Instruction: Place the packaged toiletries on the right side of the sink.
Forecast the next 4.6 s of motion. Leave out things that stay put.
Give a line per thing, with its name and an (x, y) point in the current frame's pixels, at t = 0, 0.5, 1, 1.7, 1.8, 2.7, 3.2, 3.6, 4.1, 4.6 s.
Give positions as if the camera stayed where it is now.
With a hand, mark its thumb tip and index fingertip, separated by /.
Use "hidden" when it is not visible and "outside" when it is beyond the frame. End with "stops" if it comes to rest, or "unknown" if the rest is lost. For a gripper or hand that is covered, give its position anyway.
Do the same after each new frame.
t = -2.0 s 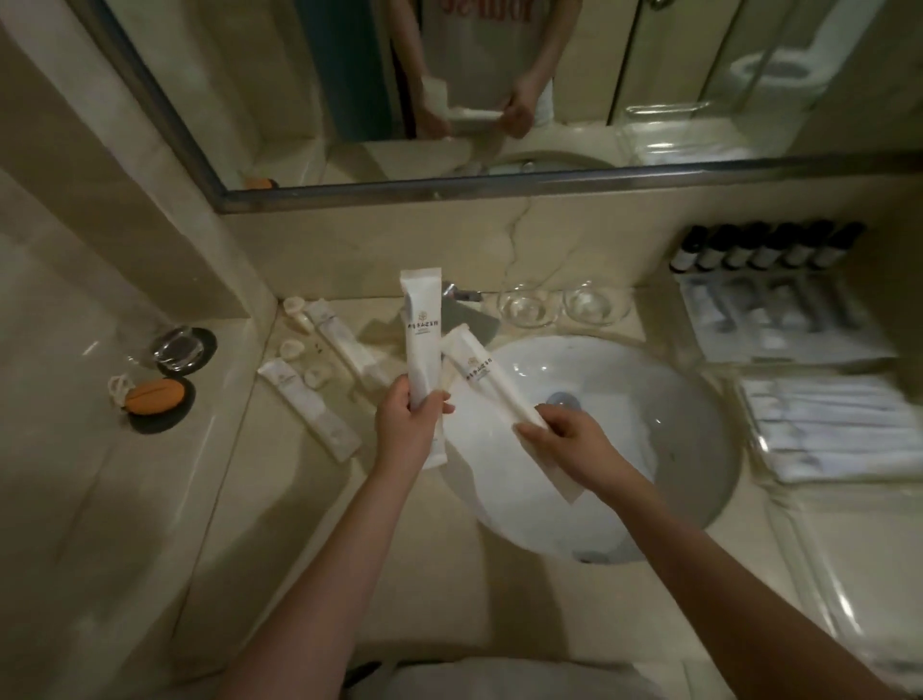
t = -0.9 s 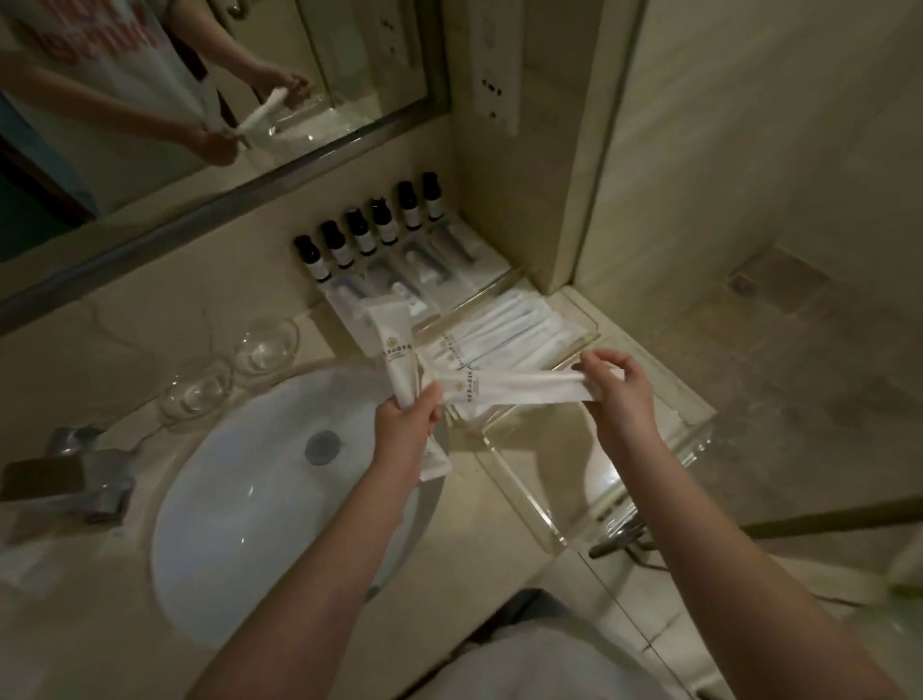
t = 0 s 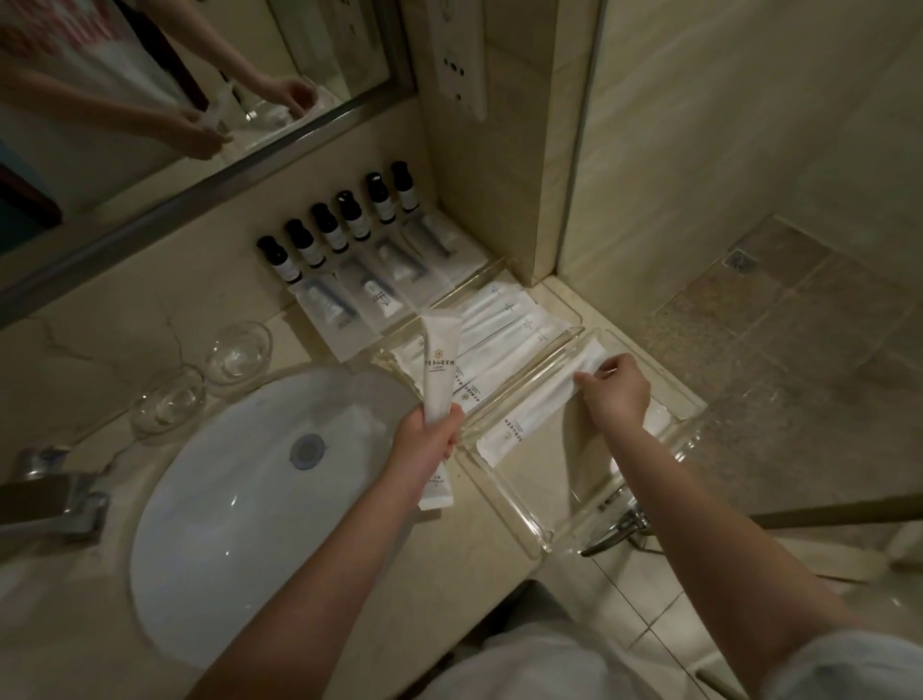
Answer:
long white toiletry packet: (438, 408) (430, 350) (497, 359) (572, 417) (570, 418) (560, 425) stops
left hand: (461, 411)/(459, 419) (443, 343)/(459, 331) (424, 347)/(420, 330) (515, 472)/(515, 442) (520, 478)/(519, 448) (481, 436)/(476, 418) (200, 548)/(187, 519) outside outside outside
right hand: (578, 373)/(598, 372) (498, 379)/(486, 396) (559, 376)/(567, 368) (609, 384)/(627, 369) (603, 388)/(626, 369) (547, 409)/(570, 372) (266, 506)/(267, 462) (62, 642)/(67, 601) outside outside/(3, 584)

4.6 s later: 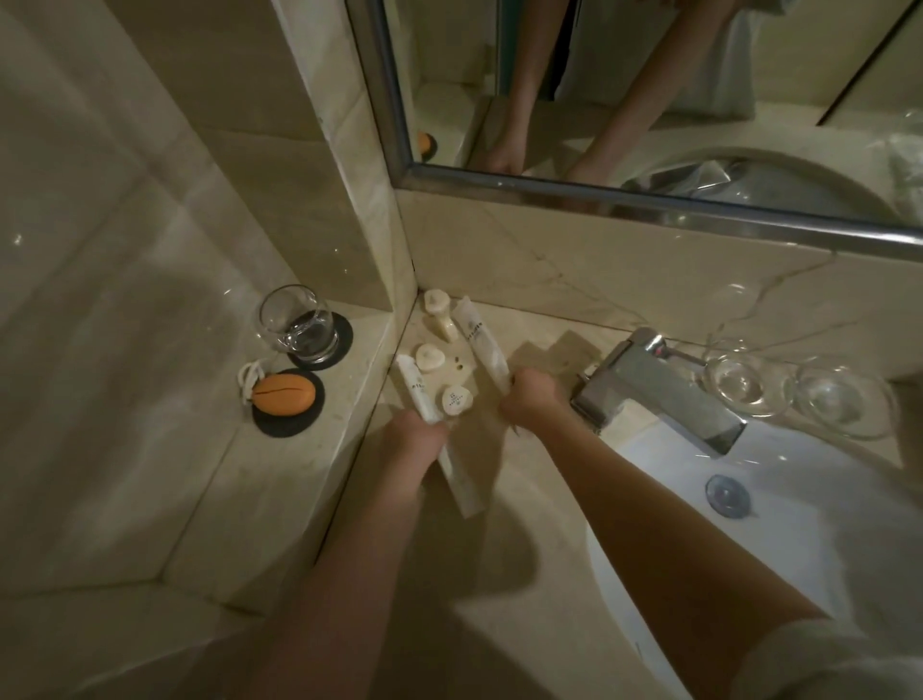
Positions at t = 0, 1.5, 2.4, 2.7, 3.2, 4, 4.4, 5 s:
long white toiletry packet: (490, 359) outside outside outside outside stops
long white toiletry packet: (438, 436) outside outside outside outside outside outside outside
left hand: (447, 418)/(435, 425) outside outside outside outside outside outside outside
right hand: (509, 404)/(511, 394) outside outside outside outside outside outside outside

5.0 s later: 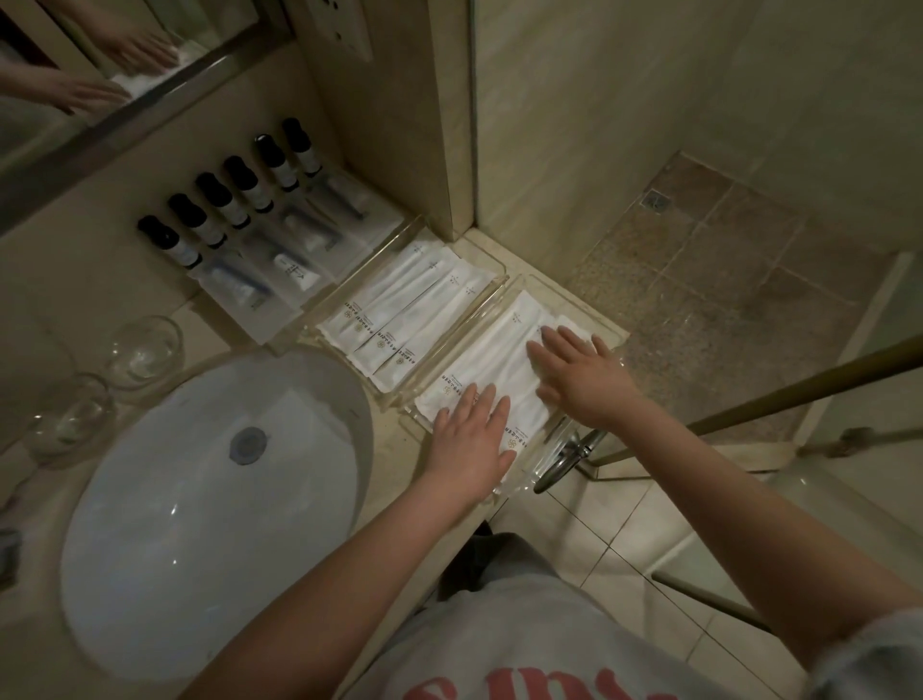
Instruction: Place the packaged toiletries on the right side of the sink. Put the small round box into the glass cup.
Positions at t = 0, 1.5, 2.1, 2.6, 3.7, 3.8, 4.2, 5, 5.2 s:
small round white box: outside outside outside outside outside outside (18, 451) (114, 361) (113, 359)
small round white box: outside outside outside outside outside outside (149, 381) (161, 338) (163, 338)
left hand: (513, 443)/(505, 390) (166, 541)/(152, 515) outside outside outside outside (50, 456)/(19, 429) (127, 373)/(109, 338) (137, 364)/(106, 339)
right hand: (536, 383)/(531, 335) (235, 499)/(221, 459) outside outside outside outside (133, 413)/(115, 375) (147, 359)/(132, 319) (150, 356)/(135, 322)

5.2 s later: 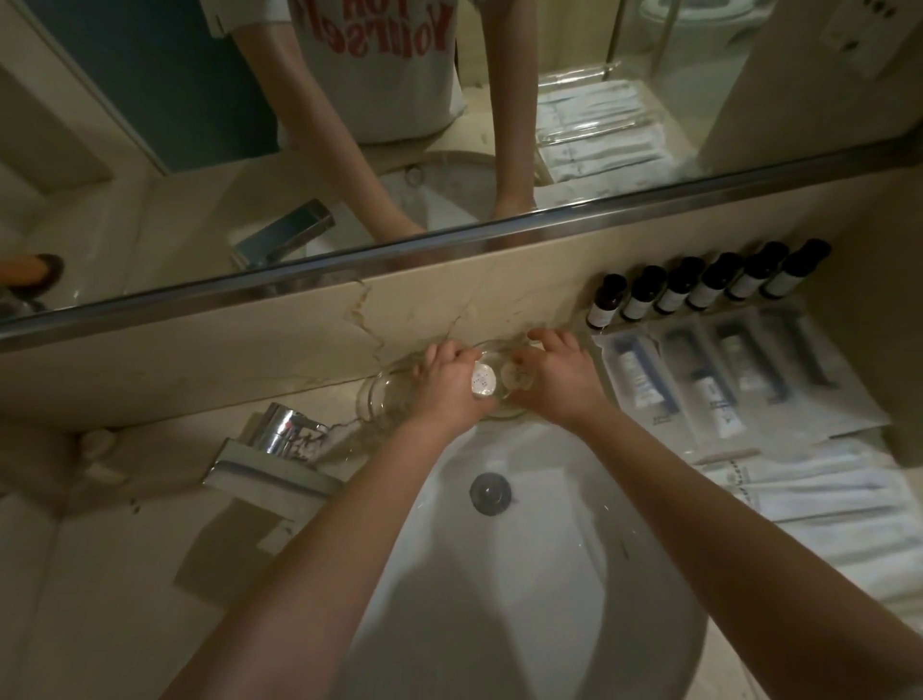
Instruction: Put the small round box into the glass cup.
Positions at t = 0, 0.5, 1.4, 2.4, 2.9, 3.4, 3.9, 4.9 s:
small round white box: (104, 473) (104, 473) (104, 473) (104, 473) (68, 473) (6, 499) outside outside
small round white box: (97, 445) (97, 445) (97, 445) (97, 445) (97, 445) (97, 445) (83, 450) outside
left hand: (494, 395)/(477, 350) (495, 392)/(494, 359) (345, 466)/(336, 434) outside (7, 532)/(10, 513) outside outside outside
right hand: (510, 394)/(510, 350) (514, 391)/(508, 350) (436, 450)/(432, 411) (69, 502)/(86, 462) (58, 472)/(60, 462) (5, 477)/outside (70, 456)/(86, 441) outside

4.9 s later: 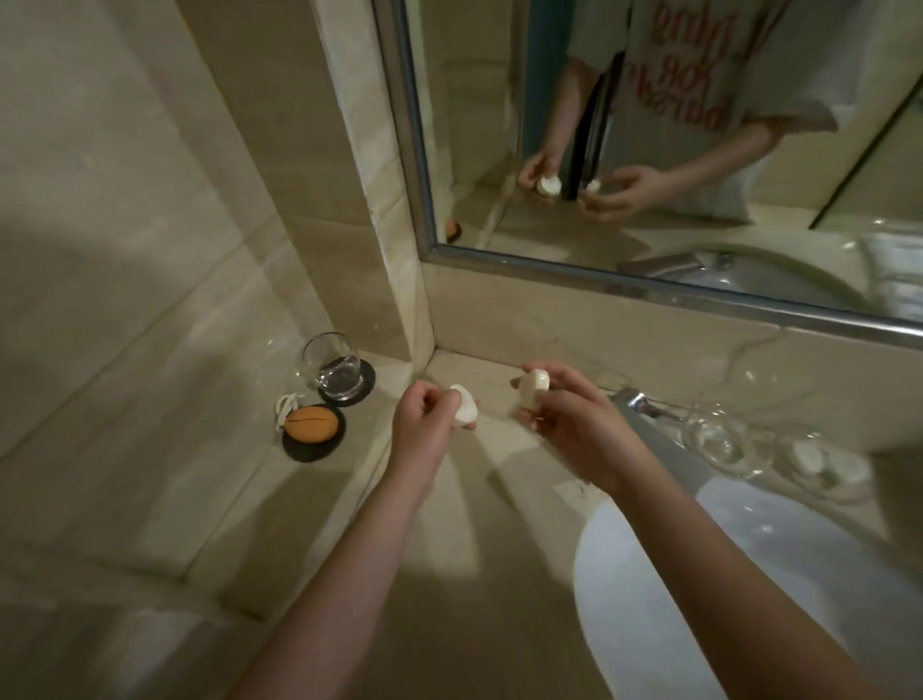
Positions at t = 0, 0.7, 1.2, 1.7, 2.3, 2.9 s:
small round white box: (461, 406) (749, 465) (720, 423) (712, 434) stops
small round white box: (534, 388) (834, 488) (759, 437) (754, 438) (745, 437) (742, 438)
left hand: (459, 395)/(449, 404) (761, 441)/(784, 446) (731, 425)/(729, 410) (720, 428)/(716, 397) (712, 444)/(707, 411) (711, 443)/(707, 412)
right hand: (531, 398)/(521, 371) (834, 493)/(828, 482) (766, 436)/(759, 434) (756, 449)/(757, 423) (742, 449)/(740, 422) (735, 453)/(738, 421)

